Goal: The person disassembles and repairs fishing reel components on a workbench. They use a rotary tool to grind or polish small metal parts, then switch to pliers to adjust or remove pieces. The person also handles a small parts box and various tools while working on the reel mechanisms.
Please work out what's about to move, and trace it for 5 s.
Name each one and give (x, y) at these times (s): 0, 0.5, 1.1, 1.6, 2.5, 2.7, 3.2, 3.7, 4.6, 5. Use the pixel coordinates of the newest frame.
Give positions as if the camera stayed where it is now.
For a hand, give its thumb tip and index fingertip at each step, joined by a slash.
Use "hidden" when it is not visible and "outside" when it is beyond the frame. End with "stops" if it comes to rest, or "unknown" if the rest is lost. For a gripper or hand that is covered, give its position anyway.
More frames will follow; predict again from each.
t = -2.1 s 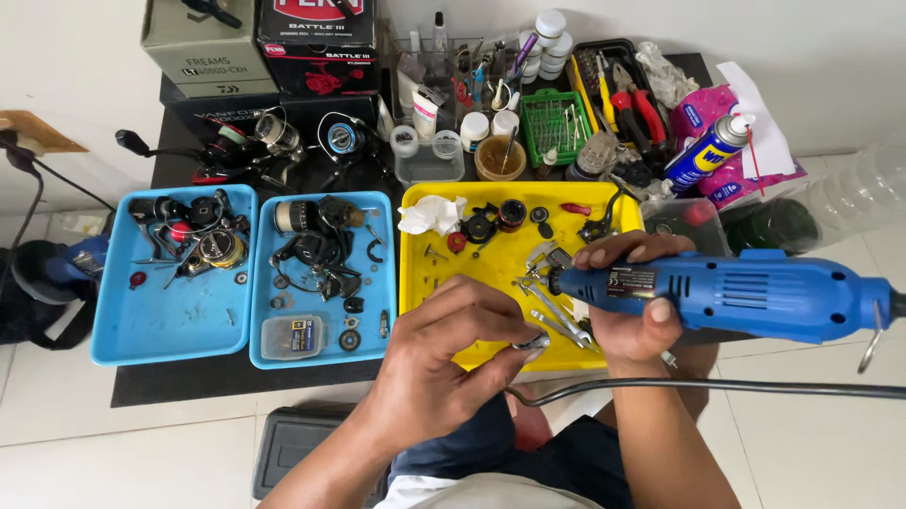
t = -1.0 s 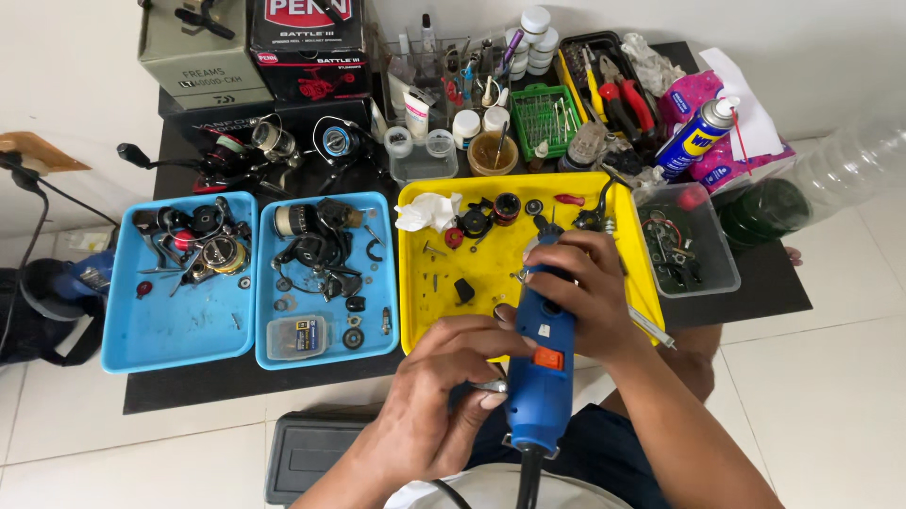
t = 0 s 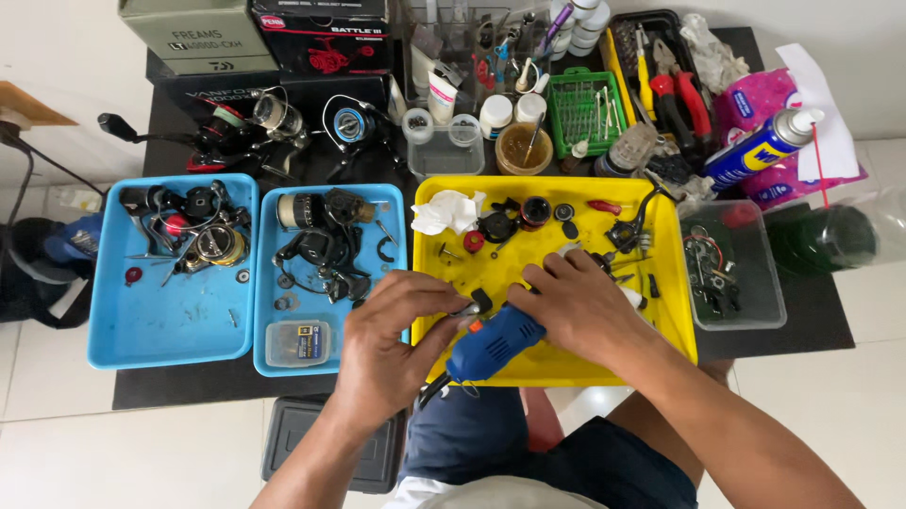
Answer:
blue rotary tool: (503, 336) (483, 337) (510, 327) (602, 274) stops
small metal reel part: (469, 310) (534, 308) (613, 312) (676, 341) (688, 366) (683, 366) (686, 376) (674, 377) (702, 381) (693, 376)
left hand: (468, 320)/(463, 302) (526, 308)/(528, 302) (618, 326)/(605, 302) (680, 348)/(677, 339) (694, 378)/(680, 359) (689, 385)/(672, 363) (682, 389)/(667, 368) (676, 389)/(657, 371) (702, 382)/(702, 382) (697, 385)/(686, 374)
right hand: (529, 308)/(520, 301) (505, 296)/(508, 289) (524, 292)/(510, 279) (690, 342)/(659, 343) (732, 379)/(675, 372) (730, 393)/(681, 384) (736, 394)/(691, 402) (708, 396)/(662, 389) (721, 391)/(650, 370) (716, 392)/(651, 364)

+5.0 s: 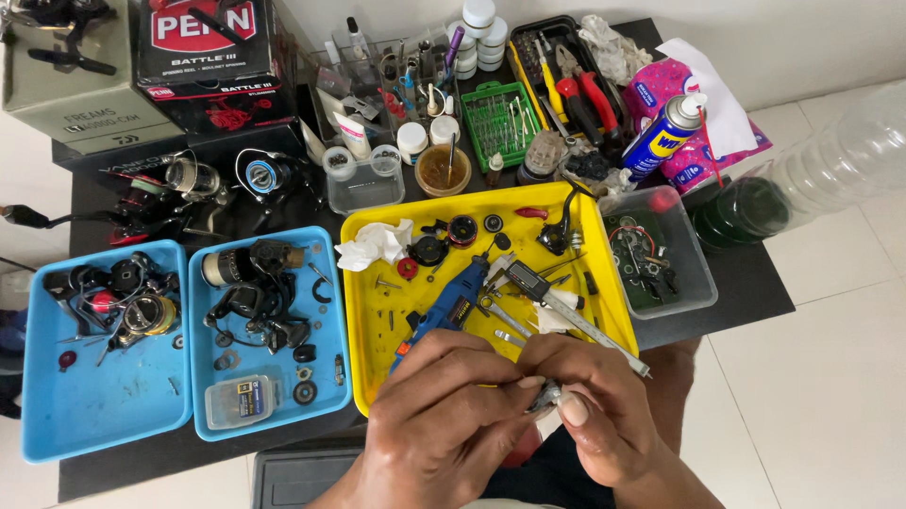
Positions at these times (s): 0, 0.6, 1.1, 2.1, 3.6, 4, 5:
small metal reel part: (546, 394) (535, 357) (523, 347) (498, 325) (524, 341) (517, 351) (502, 348)
left hand: (537, 407)/(530, 396) (523, 379)/(526, 357) (534, 416)/(553, 437) (489, 333)/(491, 318) (507, 349)/(506, 346) (495, 355)/(499, 340) (497, 358)/(478, 350)
right hand: (569, 407)/(527, 383) (561, 335)/(525, 364) (608, 360)/(556, 370) (534, 325)/(520, 299) (548, 344)/(540, 324) (544, 356)/(535, 338) (525, 367)/(523, 336)

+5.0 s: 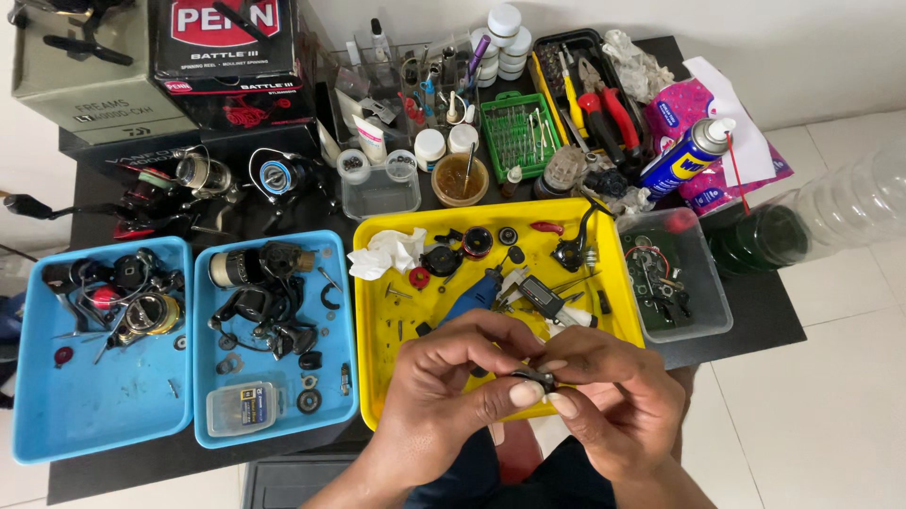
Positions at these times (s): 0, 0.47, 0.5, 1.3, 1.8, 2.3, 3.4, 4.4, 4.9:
small metal reel part: (537, 379) (528, 371) (525, 364) (503, 327) (543, 382) (551, 387) (515, 371) (527, 387) (529, 396)
left hand: (533, 391)/(514, 381) (524, 379)/(511, 372) (523, 375)/(508, 367) (496, 330)/(494, 331) (530, 377)/(524, 393) (543, 394)/(538, 400) (500, 370)/(495, 392) (507, 404)/(517, 377) (507, 418)/(517, 387)
right hand: (560, 399)/(557, 366) (550, 389)/(549, 361) (548, 384)/(547, 357) (505, 342)/(513, 319) (548, 397)/(549, 368) (575, 383)/(559, 378) (538, 381)/(526, 362) (539, 384)/(536, 365) (539, 394)/(535, 376)

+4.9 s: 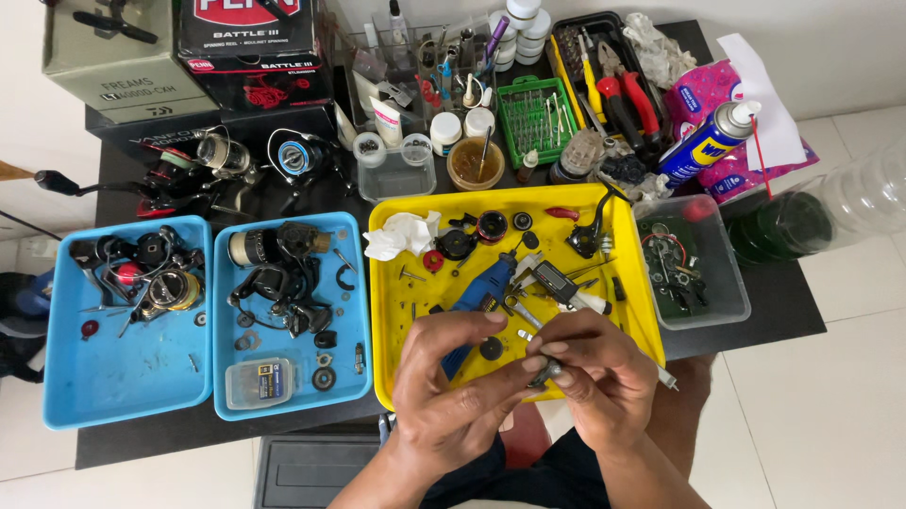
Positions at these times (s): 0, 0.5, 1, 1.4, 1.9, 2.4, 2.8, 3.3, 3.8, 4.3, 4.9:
blue rotary tool: (476, 303) (476, 303) (476, 303) (476, 303) (432, 333) (436, 341) (523, 393) (542, 439) (540, 397) (471, 334) (449, 440)
small metal reel part: (545, 370) (544, 372) (535, 371) (450, 329) (431, 335) (430, 328) hidden hidden hidden (483, 297) (483, 297)
red and black pliers: (621, 91) (621, 91) (621, 91) (621, 91) (621, 91) (621, 91) (621, 91) (621, 91) (621, 91) (620, 85) (649, 53)
left hand: (524, 389)/(534, 360) (528, 382)/(532, 367) (523, 390)/(522, 361) (453, 341)/(449, 327) (417, 335)/(421, 327) (421, 327)/(424, 323) (482, 293)/(486, 284) (489, 303)/(517, 310) (508, 291)/(527, 317) (534, 359)/(522, 330) (542, 380)/(535, 358)
right hand: (555, 370)/(550, 353) (552, 372)/(543, 352) (544, 368)/(536, 352) (505, 328)/(503, 301) (475, 326)/(437, 300) (471, 320)/(458, 316) (544, 366)/(533, 361) (479, 404)/(481, 403) (545, 362)/(509, 330) (608, 102)/(645, 71) (628, 110)/(683, 79)

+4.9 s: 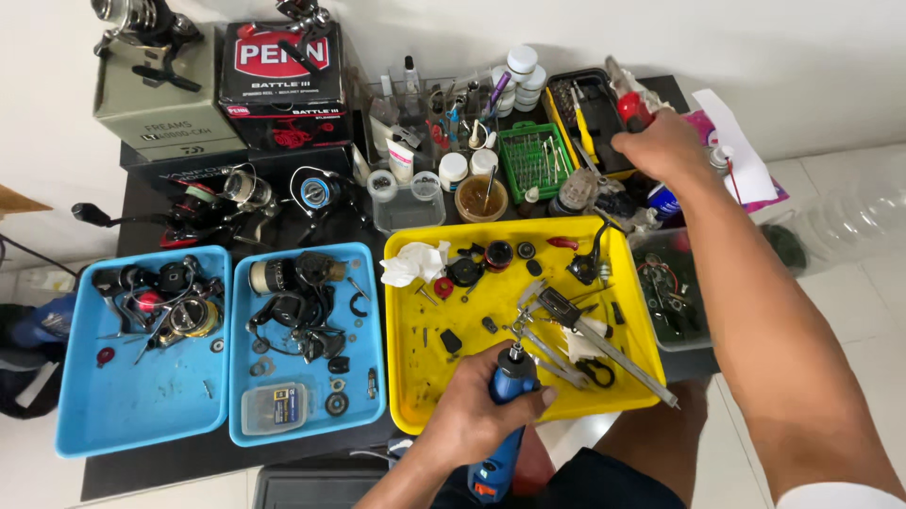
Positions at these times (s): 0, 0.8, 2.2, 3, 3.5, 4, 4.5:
blue rotary tool: (501, 424) outside outside (522, 359) (539, 407) (576, 481) (541, 445)
red and black pliers: (636, 107) (609, 408) (554, 414) (619, 121) (617, 141) stops
left hand: (554, 397)/(546, 377) (550, 430)/(526, 421) outside (551, 355)/(541, 355) (565, 374)/(550, 377) (590, 435)/(579, 426) (563, 404)/(551, 401)
right hand: (619, 155)/(665, 129) (625, 424)/(609, 387) (552, 386)/(529, 382) (600, 134)/(641, 123) (573, 233)/(584, 239) (576, 408)/(560, 387) (546, 350)/(548, 351)

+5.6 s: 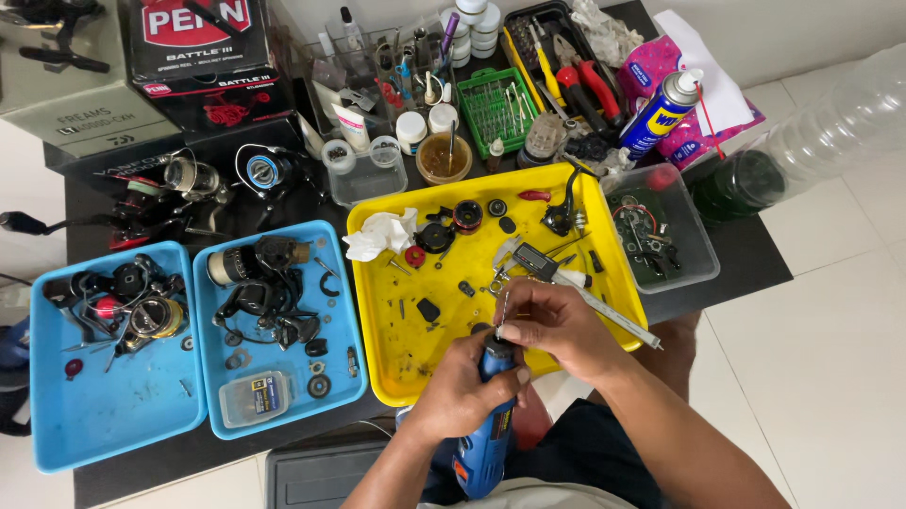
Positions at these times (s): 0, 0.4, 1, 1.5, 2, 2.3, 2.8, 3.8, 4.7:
blue rotary tool: (487, 417) (491, 416) (487, 410) (488, 415) (481, 410) (470, 392) (462, 394) (475, 439) (458, 477)
red and black pliers: (579, 79) (579, 79) (579, 79) (579, 79) (579, 79) (570, 77) (585, 36) (598, 337) (729, 291)
left hand: (528, 374)/(519, 374) (533, 375)/(521, 378) (527, 371)/(519, 372) (530, 371)/(519, 375) (521, 371)/(511, 367) (512, 359)/(496, 360) (502, 350)/(495, 359) (535, 410)/(524, 402) (507, 482)/(487, 472)
right hand: (503, 336)/(501, 329) (508, 325)/(512, 329) (513, 321)/(503, 312) (502, 311)/(503, 313) (551, 137)/(549, 123) (559, 91)/(589, 57) (577, 88)/(601, 68) (630, 343)/(590, 304) (682, 368)/(654, 329)

